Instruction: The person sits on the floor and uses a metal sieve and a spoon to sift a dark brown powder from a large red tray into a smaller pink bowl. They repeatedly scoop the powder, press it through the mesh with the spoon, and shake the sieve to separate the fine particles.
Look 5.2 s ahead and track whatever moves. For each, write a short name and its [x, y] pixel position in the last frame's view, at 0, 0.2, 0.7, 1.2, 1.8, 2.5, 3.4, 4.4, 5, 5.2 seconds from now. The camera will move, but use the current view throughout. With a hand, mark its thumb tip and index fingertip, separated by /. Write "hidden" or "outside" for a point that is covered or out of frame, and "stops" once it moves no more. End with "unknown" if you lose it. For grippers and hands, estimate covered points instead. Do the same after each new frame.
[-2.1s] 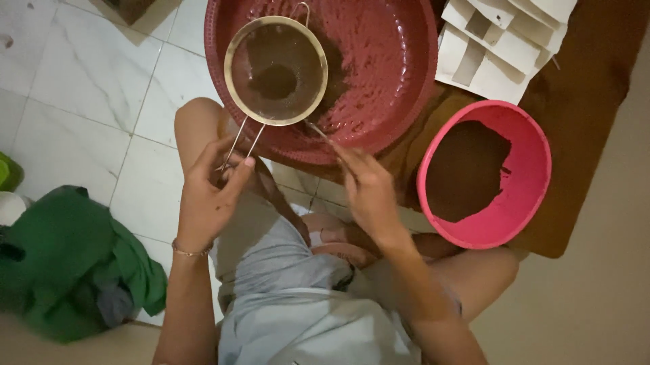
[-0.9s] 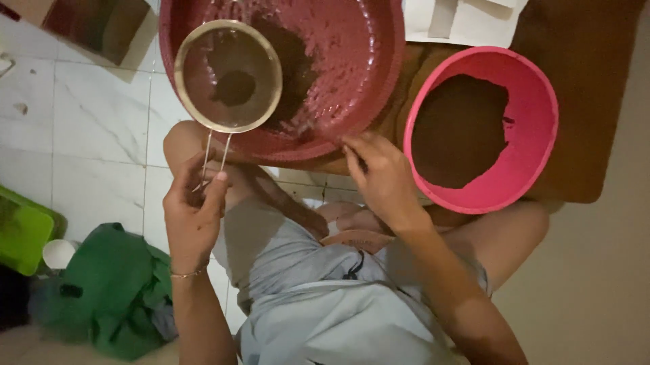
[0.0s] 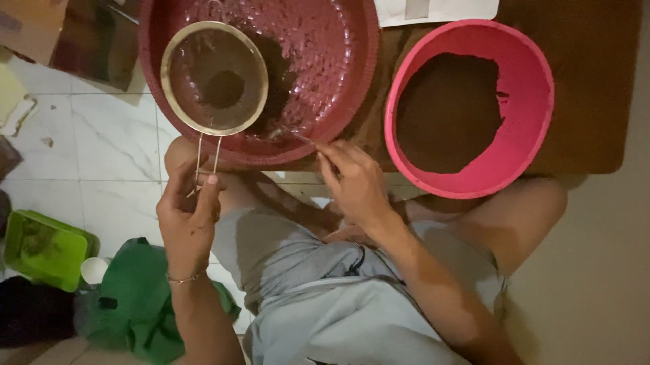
metal mesh sieve: [214, 79] [218, 81] [219, 79] [223, 79] [208, 78] [228, 86] [213, 87] [211, 85] stops
metal spoon: [301, 137] [288, 134] [290, 128] [281, 134] [298, 135] [277, 139] [292, 132] [302, 123] [316, 122] [321, 131]
right hand: [320, 158]/[311, 147] [312, 155]/[302, 145] [316, 158]/[305, 144] [309, 162]/[298, 147] [316, 159]/[308, 147] [296, 159]/[288, 148] [319, 158]/[312, 144] [330, 150]/[321, 132] [341, 150]/[334, 129] [345, 156]/[333, 139]

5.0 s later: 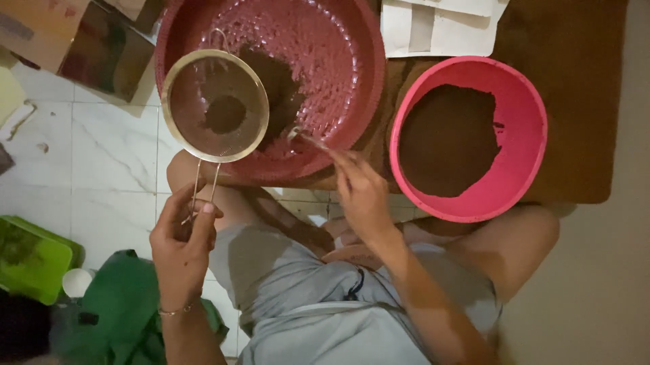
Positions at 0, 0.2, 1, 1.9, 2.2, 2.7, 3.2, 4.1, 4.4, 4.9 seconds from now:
metal mesh sieve: [215, 106] [211, 105] [214, 104] [221, 109] [215, 109] [214, 102] [210, 97] [234, 107] [252, 105] [261, 99]
metal spoon: [316, 143] [320, 151] [322, 138] [340, 115] [321, 113] [316, 105] [316, 89] [253, 37] outside outside
left hand: [210, 208]/[203, 182] [208, 206]/[201, 180] [213, 204]/[206, 176] [216, 205]/[209, 179] [214, 204]/[208, 178] [216, 200]/[208, 174] [217, 198]/[207, 172] [229, 200]/[219, 171] [234, 196]/[226, 165] [237, 193]/[230, 161]
right hand: [340, 171]/[333, 150] [343, 176]/[332, 160] [341, 179]/[335, 156] [343, 150]/[347, 128] [334, 153]/[334, 125] [328, 142]/[326, 116] [334, 126]/[330, 96] [286, 63]/[259, 30] [281, 14]/outside [257, 14]/outside

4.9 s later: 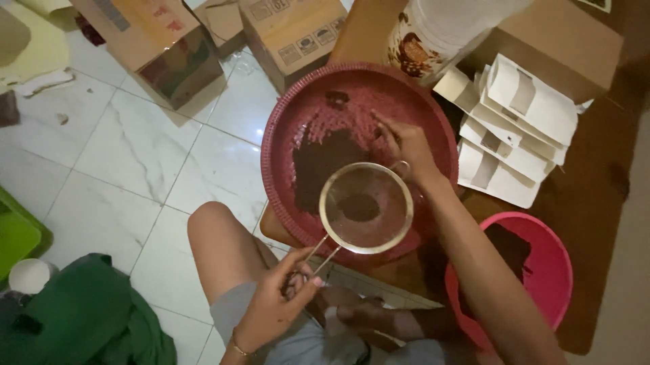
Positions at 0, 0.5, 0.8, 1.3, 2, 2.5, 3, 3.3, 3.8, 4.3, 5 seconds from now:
metal mesh sieve: [367, 208] [363, 202] [370, 211] [379, 218] [385, 219] [388, 221] [379, 217] [359, 208] [357, 214] [359, 215] [369, 220]
metal spoon: [361, 107] [347, 121] [360, 107] [342, 116] [311, 159] [323, 143] [344, 121] [354, 111] [337, 121] [329, 143] [346, 112]
left hand: [318, 285]/[317, 249] [315, 282]/[314, 249] [320, 284]/[322, 253] [326, 288]/[327, 256] [329, 289]/[331, 257] [333, 294]/[335, 260] [327, 292]/[329, 257] [317, 285]/[317, 253] [315, 289]/[316, 260] [315, 290]/[316, 259] [322, 295]/[322, 261]
right hand: [379, 133]/[371, 115] [384, 144]/[363, 123] [382, 130]/[373, 115] [369, 137]/[359, 122] [354, 160]/[332, 152] [360, 147]/[333, 137] [376, 132]/[364, 119] [380, 123]/[371, 111] [370, 129]/[359, 116] [376, 143]/[354, 134] [377, 120]/[368, 110]

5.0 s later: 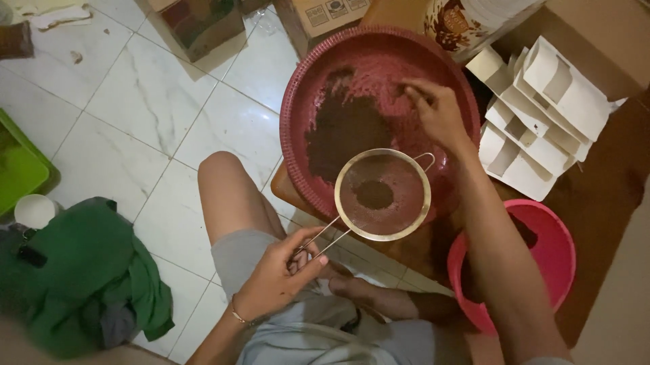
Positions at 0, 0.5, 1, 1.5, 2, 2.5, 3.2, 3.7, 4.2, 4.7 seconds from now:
metal mesh sieve: [383, 195] [380, 194] [380, 195] [384, 198] [369, 187] [354, 163] [337, 151] [353, 165] [456, 221] [570, 311]
metal spoon: [374, 80] [369, 104] [357, 119] [370, 93] [398, 103] [433, 127] [426, 189] [385, 223] stops
left hand: [323, 262]/[328, 230] [320, 262]/[327, 230] [319, 264]/[326, 232] [322, 265]/[328, 232] [316, 255]/[318, 226] [311, 234]/[307, 206] [298, 228]/[294, 202] [304, 241]/[302, 213] [378, 276]/[381, 246] [484, 316]/[497, 289]
right hand: [406, 94]/[397, 82] [405, 118]/[390, 103] [396, 139]/[380, 121] [400, 111]/[394, 99] [430, 118]/[421, 112] [466, 172]/[453, 161] [447, 226]/[440, 212] [388, 282]/[418, 252] [544, 336]/[546, 293] [608, 322]/[645, 292]

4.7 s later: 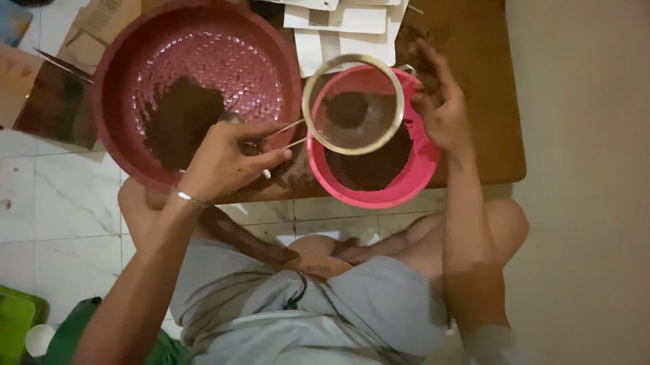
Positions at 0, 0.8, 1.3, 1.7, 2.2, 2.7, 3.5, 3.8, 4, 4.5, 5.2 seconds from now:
metal mesh sieve: [353, 104] [372, 100] [378, 117] [396, 112] [407, 101] [423, 108] [439, 103] [437, 95] [433, 87] [408, 107] [407, 108]
left hand: [282, 158]/[286, 130] [294, 147]/[302, 120] [293, 146]/[301, 123] [311, 143]/[317, 113] [326, 141]/[330, 120] [336, 133]/[341, 110] [353, 126]/[357, 104] [352, 129]/[357, 110] [349, 122]/[354, 102] [327, 130]/[331, 111] [326, 129]/[331, 114]
right hand: [407, 95]/[421, 47] [425, 94]/[438, 48] [439, 94]/[442, 50] [452, 97]/[454, 46] [464, 103]/[468, 54] [473, 96]/[476, 51] [508, 101]/[496, 53] [504, 95]/[497, 49] [513, 100]/[498, 50] [469, 98]/[463, 51] [468, 90]/[464, 54]

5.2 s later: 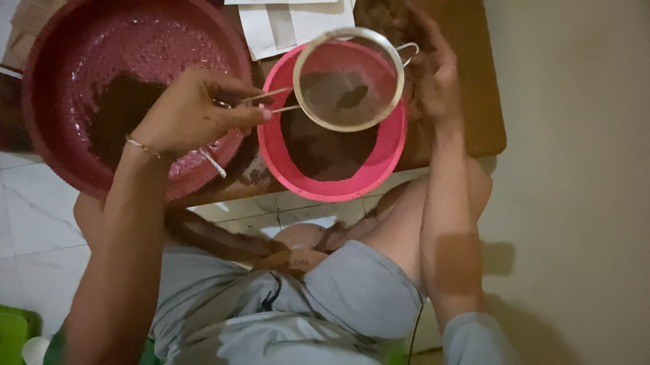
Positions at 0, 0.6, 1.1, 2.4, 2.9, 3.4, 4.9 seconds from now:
metal mesh sieve: [348, 80] [365, 71] [369, 71] [379, 80] [375, 68] [376, 79] [26, 145]
metal spoon: [206, 154] [206, 154] [206, 154] [206, 154] [206, 154] [206, 154] [139, 155]
left hand: [260, 116]/[266, 99] [277, 112]/[283, 93] [278, 110]/[286, 90] [287, 116]/[291, 103] [288, 111]/[294, 96] [286, 113]/[291, 101] [38, 229]/[49, 219]
right hand: [413, 51]/[408, 9] [429, 61]/[429, 8] [444, 58]/[428, 5] [449, 65]/[439, 5] [433, 54]/[435, 7] [444, 69]/[433, 9] [190, 177]/[223, 190]

